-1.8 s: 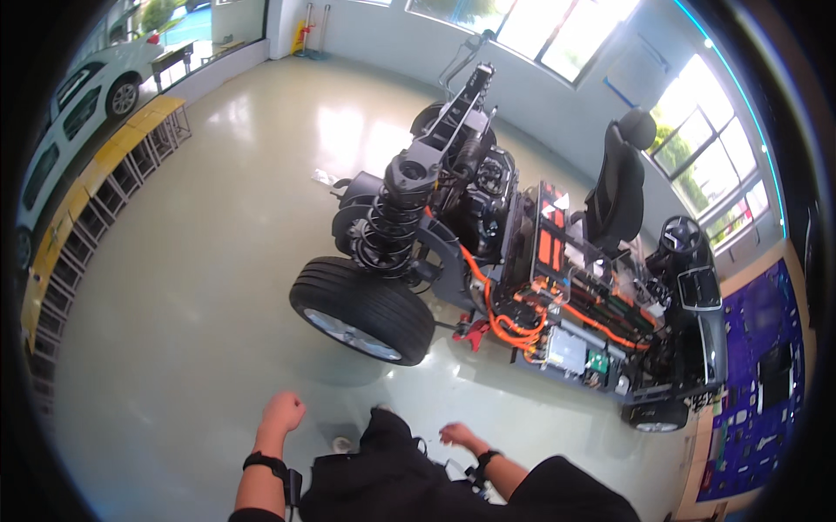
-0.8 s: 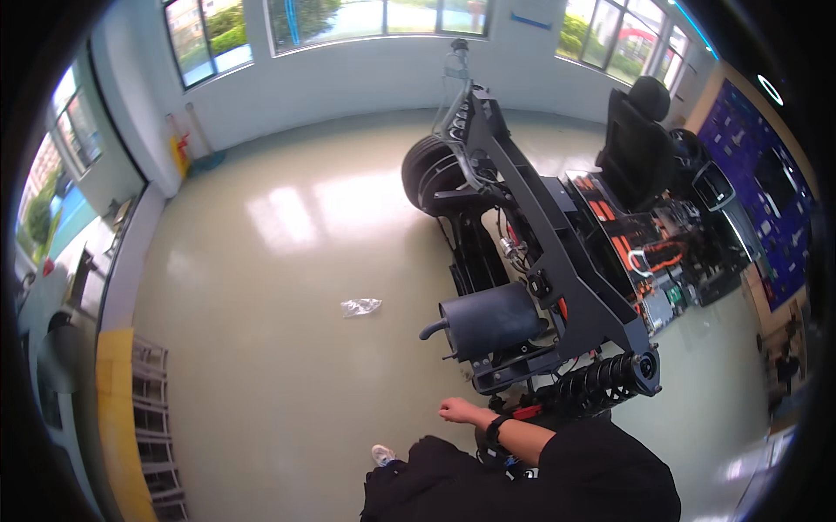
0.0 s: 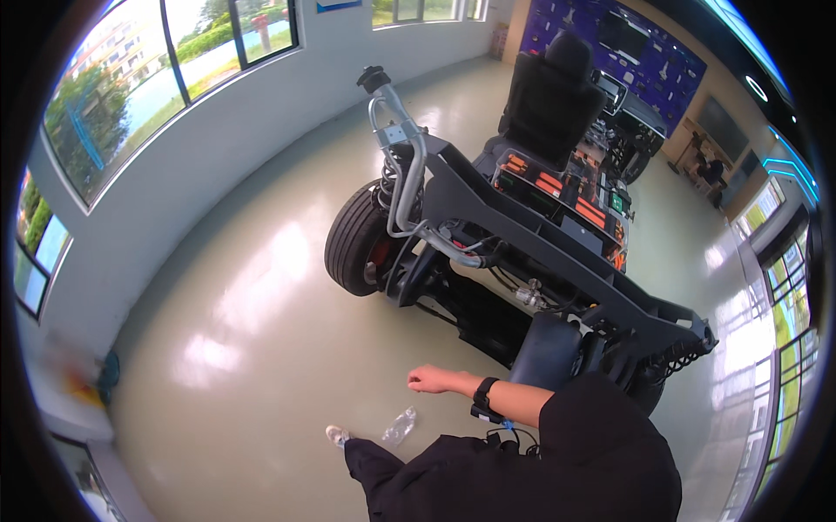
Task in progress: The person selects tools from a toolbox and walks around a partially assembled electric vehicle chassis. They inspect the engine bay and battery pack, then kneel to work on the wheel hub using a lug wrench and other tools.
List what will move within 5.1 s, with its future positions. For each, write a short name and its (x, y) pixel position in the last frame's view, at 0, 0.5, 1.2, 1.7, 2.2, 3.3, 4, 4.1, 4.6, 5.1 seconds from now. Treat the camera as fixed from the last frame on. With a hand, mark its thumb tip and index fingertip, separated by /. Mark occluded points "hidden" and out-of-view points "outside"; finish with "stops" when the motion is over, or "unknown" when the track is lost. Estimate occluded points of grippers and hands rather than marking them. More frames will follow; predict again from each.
left hand: outside (217, 355)/(217, 362) (222, 251)/(217, 254) (293, 136)/(290, 140) (321, 129)/(319, 132) (500, 127)/(507, 112) (504, 121)/(505, 112) (504, 123)/(508, 114) (501, 119)/(507, 119) (501, 119)/(509, 121)
right hand: (416, 386)/(417, 385) (389, 331)/(393, 338) (315, 188)/(317, 193) (355, 190)/(354, 195) (388, 133)/(388, 137) (466, 166)/(467, 166) stops

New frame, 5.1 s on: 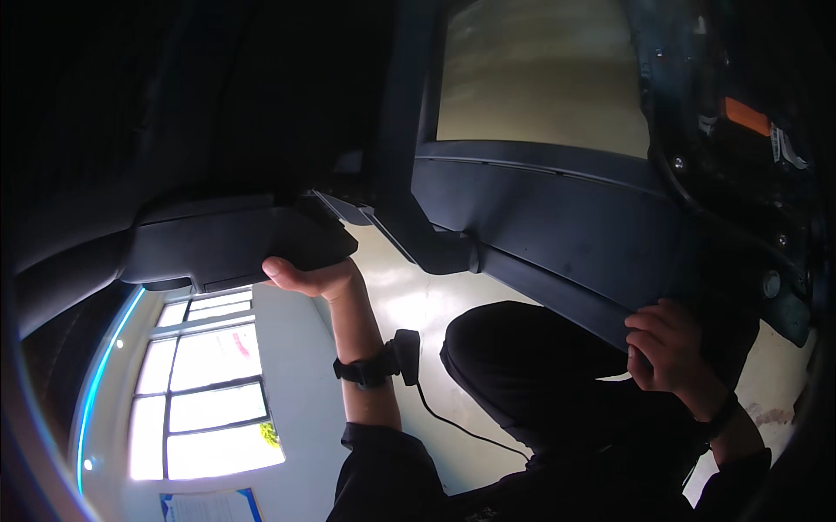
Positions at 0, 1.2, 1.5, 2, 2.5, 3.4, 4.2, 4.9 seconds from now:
left hand: (265, 257)/(266, 207) (277, 242)/(225, 232) (265, 248)/(212, 250) (279, 239)/(217, 250) (287, 230)/(224, 239) (248, 244)/(202, 254) (208, 236)/(184, 235) (207, 232)/(192, 232)
right hand: (639, 345)/(641, 340) (637, 346)/(637, 337) (635, 340)/(630, 322) (636, 333)/(632, 322) (639, 331)/(635, 321) stops

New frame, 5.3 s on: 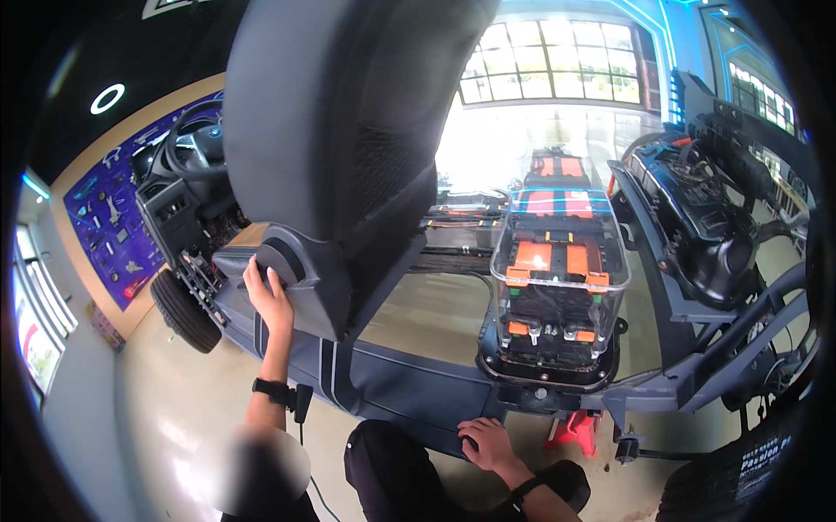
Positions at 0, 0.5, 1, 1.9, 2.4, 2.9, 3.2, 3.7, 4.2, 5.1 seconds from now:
left hand: (269, 270)/(256, 256) (330, 306)/(289, 286) (338, 312)/(287, 288) (336, 304)/(287, 281) (336, 303)/(294, 278) (334, 301)/(294, 278) (329, 302)/(292, 279) (329, 305)/(292, 283) (336, 299)/(295, 279) (312, 304)/(288, 279)
right hand: (467, 442)/(465, 435) (460, 441)/(460, 434) (445, 406)/(437, 395) (606, 288)/(610, 269) (613, 281)/(610, 270) (608, 285)/(611, 270) (600, 290)/(633, 259) (599, 310)/(626, 274) (607, 305)/(627, 275) (602, 327)/(622, 308)

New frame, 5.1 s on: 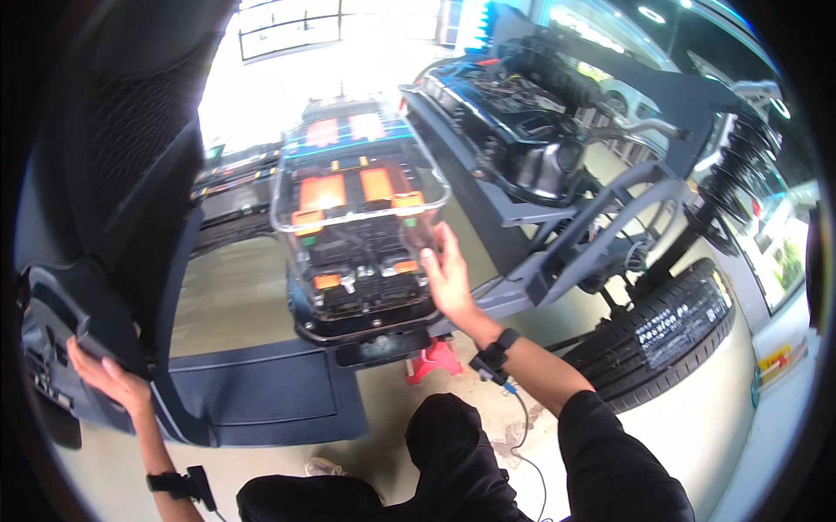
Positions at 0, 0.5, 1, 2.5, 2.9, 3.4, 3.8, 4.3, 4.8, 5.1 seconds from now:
right hand: (427, 254)/(443, 228) (410, 361)/(407, 334) (415, 369)/(404, 342) unknown

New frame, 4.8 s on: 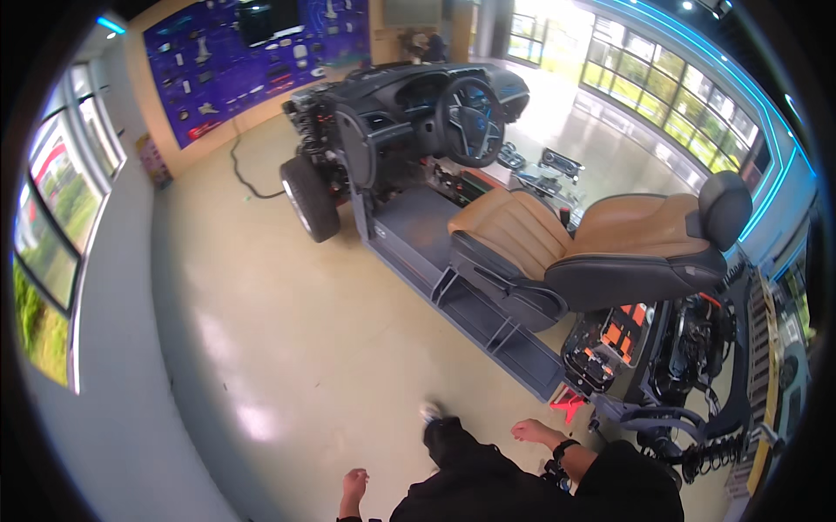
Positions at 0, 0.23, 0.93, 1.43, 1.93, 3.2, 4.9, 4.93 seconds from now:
left hand: (363, 474)/(366, 474) (322, 429)/(328, 430) (271, 293)/(272, 298) (240, 238)/(238, 244) (205, 261)/(201, 265) (237, 153)/(237, 154) (322, 73)/(321, 75) (323, 73)/(322, 74)
right hand: (512, 432)/(513, 434) (474, 396)/(477, 398) (353, 309)/(359, 315) (307, 265)/(309, 272) (267, 199)/(270, 203) (288, 128)/(288, 130) (341, 70)/(342, 72) (341, 69)/(341, 70)

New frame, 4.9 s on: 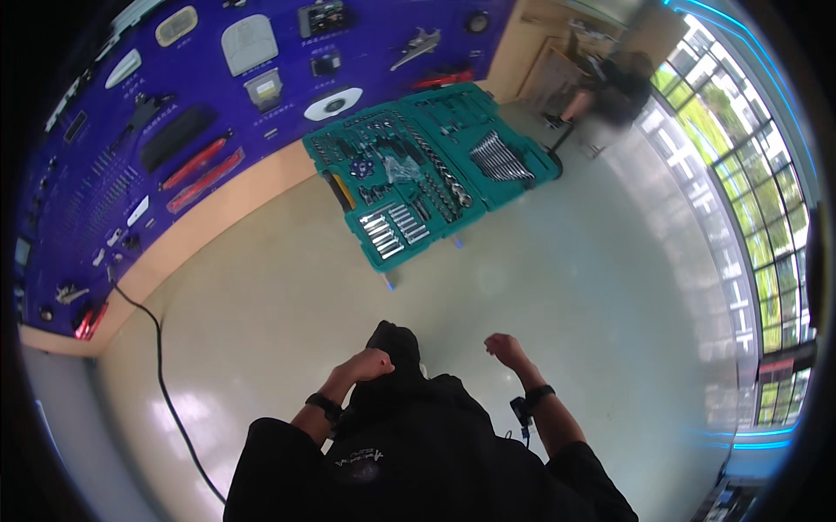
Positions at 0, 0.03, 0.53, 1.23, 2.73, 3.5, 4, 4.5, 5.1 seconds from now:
chrome ratchet wrench with dark handle: (387, 142) (387, 142) (387, 142) (390, 120) (396, 197) (390, 217) (417, 252) (399, 283) (395, 478)
left hand: (392, 365)/(386, 366) (395, 362)/(390, 362) (395, 248)/(393, 249) (404, 226)/(404, 225) (360, 191)/(373, 192) (378, 207)/(391, 207) (397, 243)/(407, 241) (397, 266)/(411, 279) (392, 471)/(405, 472)
right hand: (489, 342)/(488, 345) (486, 326)/(485, 329) (411, 165)/(412, 161) (393, 132)/(397, 133) (400, 196)/(400, 196) (381, 134)/(380, 132) (360, 127)/(364, 123) (373, 125)/(374, 124) (323, 388)/(316, 384)

